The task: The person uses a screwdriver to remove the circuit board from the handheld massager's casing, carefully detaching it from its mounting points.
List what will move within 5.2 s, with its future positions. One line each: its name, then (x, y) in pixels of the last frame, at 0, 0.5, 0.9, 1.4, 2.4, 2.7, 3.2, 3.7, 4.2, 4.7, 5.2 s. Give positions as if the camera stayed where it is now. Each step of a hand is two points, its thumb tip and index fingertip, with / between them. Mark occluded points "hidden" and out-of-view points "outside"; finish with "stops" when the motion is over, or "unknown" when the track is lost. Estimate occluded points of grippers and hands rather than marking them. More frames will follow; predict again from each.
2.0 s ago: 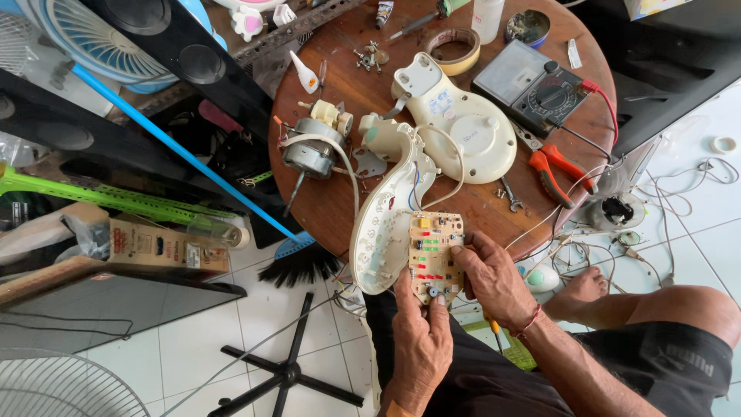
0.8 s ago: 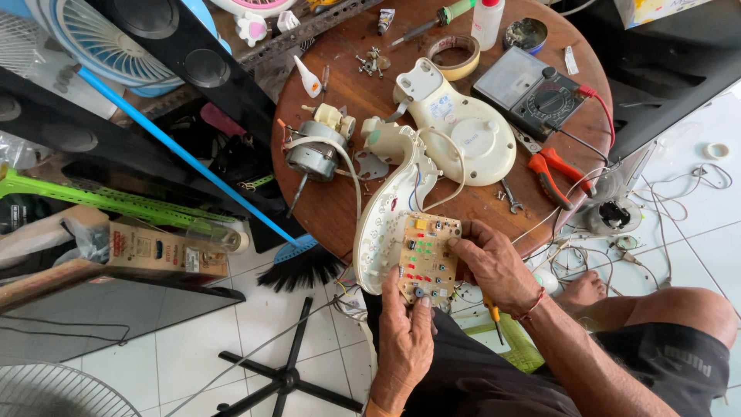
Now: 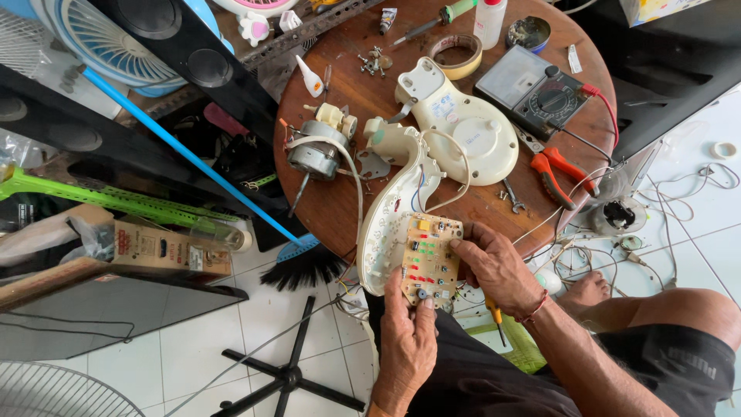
left hand: (426, 299)/(403, 266) (429, 300)/(404, 265) (427, 300)/(401, 267) (429, 299)/(401, 264) (433, 300)/(408, 265) (432, 299)/(408, 265) (430, 299)/(407, 266) (432, 299)/(409, 265) (431, 300)/(407, 267) (437, 300)/(413, 264) (444, 301)/(417, 264)

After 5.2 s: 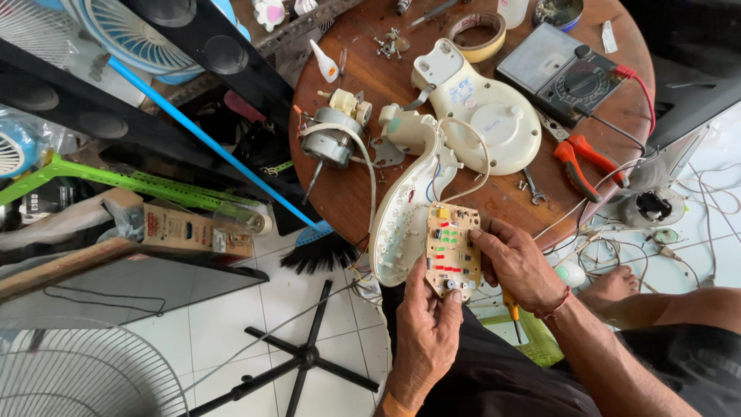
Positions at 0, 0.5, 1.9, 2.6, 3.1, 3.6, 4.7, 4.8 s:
tan circuit board with LEDs: (453, 248) (455, 250) (453, 249) (455, 248) (468, 234) stops
yellow-handled screwdriver: (512, 308) (513, 309) (512, 309) (581, 318) (585, 344) (583, 357) (545, 340) (555, 334)
left hand: (455, 294)/(429, 255) (456, 297)/(431, 256) (453, 296)/(429, 263) (445, 297)/(427, 267) (470, 281)/(453, 258) (454, 296)/(438, 270) (427, 326)/(424, 313) (427, 325)/(424, 312)
right hand: (472, 232)/(466, 243) (473, 231)/(464, 240) (474, 233)/(463, 239) (570, 242)/(544, 228) (570, 273)/(546, 263) (549, 283)/(533, 277) (542, 358)/(525, 335) (547, 349)/(532, 330)

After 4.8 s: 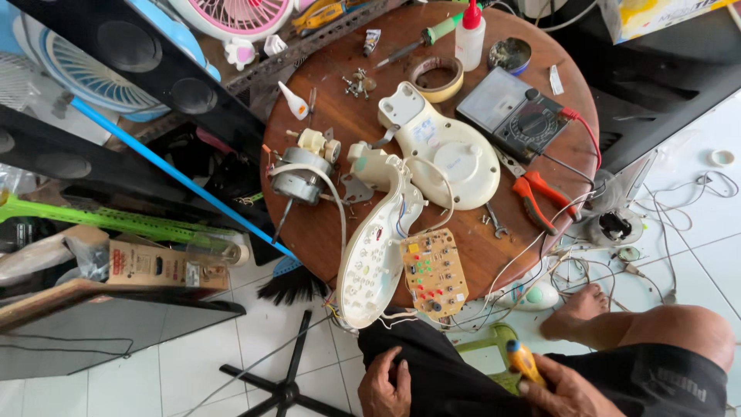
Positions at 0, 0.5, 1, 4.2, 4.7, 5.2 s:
yellow-handled screwdriver: (526, 366) (487, 189) (378, 118) (364, 138) stops
left hand: (403, 362)/(399, 348) (400, 356)/(398, 344) (399, 355)/(398, 343) (412, 390)/(366, 362) unknown
right hand: (519, 382)/(505, 363) (495, 217)/(489, 180) (384, 127)/(390, 119) (639, 375)/(684, 352) (586, 270)/(589, 231) (506, 277)/(504, 248)

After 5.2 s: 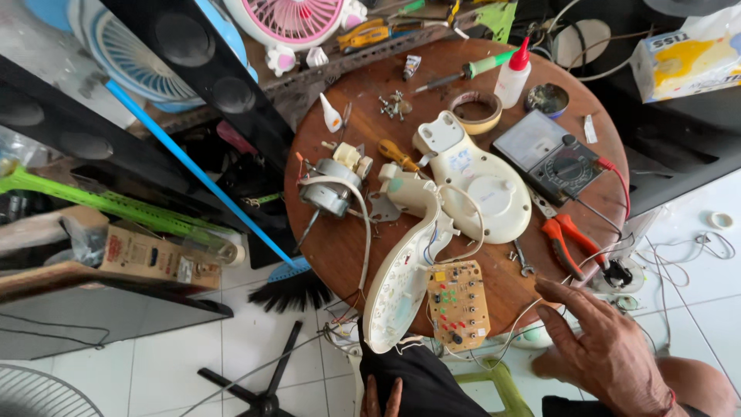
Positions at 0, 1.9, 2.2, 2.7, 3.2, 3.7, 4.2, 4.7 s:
yellow-handled screwdriver: (399, 158) (414, 151) (578, 174) (510, 212) (501, 209) (491, 201) stops
open curved white plastic casing: (408, 262) (408, 262) (433, 225) (419, 235) (419, 236) (424, 233) stops
right hand: (543, 315)/(541, 285) (386, 137)/(387, 90) (574, 174)/(591, 162) (512, 222)/(527, 199) (506, 220)/(518, 201) (508, 210)/(504, 198) (511, 212)/(511, 187) (504, 214)/(502, 193)

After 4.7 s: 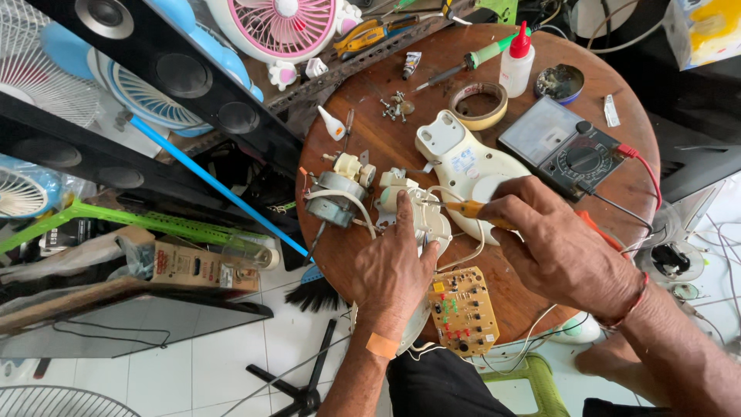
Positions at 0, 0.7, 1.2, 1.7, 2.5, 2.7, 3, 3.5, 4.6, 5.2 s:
yellow-handled screwdriver: (478, 211) (481, 208) (483, 206) (483, 208) (494, 200) (512, 190) (526, 199) (537, 228) (536, 230) (492, 216)
open curved white plastic casing: (432, 239) (432, 240) (432, 240) (431, 241) (432, 239) (432, 239) (431, 238) (427, 211) (418, 263) (414, 266)
left hand: (436, 246)/(400, 192) (435, 247)/(398, 192) (435, 246)/(397, 193) (434, 246)/(396, 193) (433, 247)/(395, 193) (433, 246)/(395, 193) (433, 245)/(402, 191) (445, 239)/(439, 229) (423, 254)/(403, 220) (407, 256)/(401, 234)
right hand: (493, 230)/(490, 207) (497, 215)/(507, 203) (489, 225)/(500, 190) (497, 227)/(496, 192) (516, 213)/(515, 185) (531, 199)/(538, 173) (552, 209)/(557, 184) (563, 240)/(571, 213) (546, 243)/(570, 219) (501, 226)/(520, 202)

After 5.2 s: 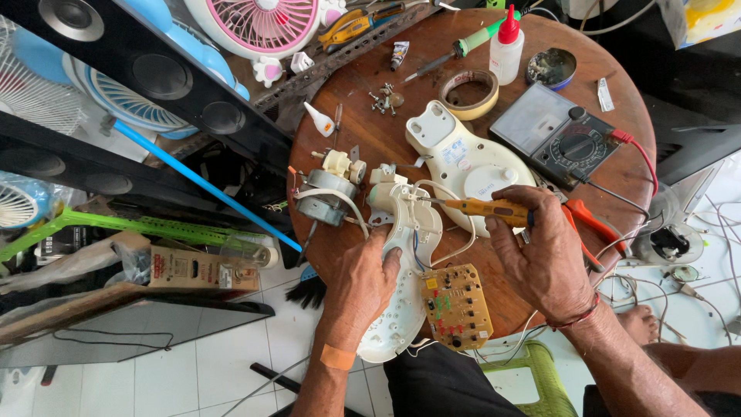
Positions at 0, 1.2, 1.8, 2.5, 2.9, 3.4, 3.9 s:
yellow-handled screwdriver: (484, 208) (470, 208) stops
right hand: (493, 219)/(512, 193) (486, 229)/(479, 206) (486, 228)/(484, 198) (491, 211)/(509, 207) (491, 220)/(483, 197) (480, 220)/(496, 187) (489, 215)/(488, 188)

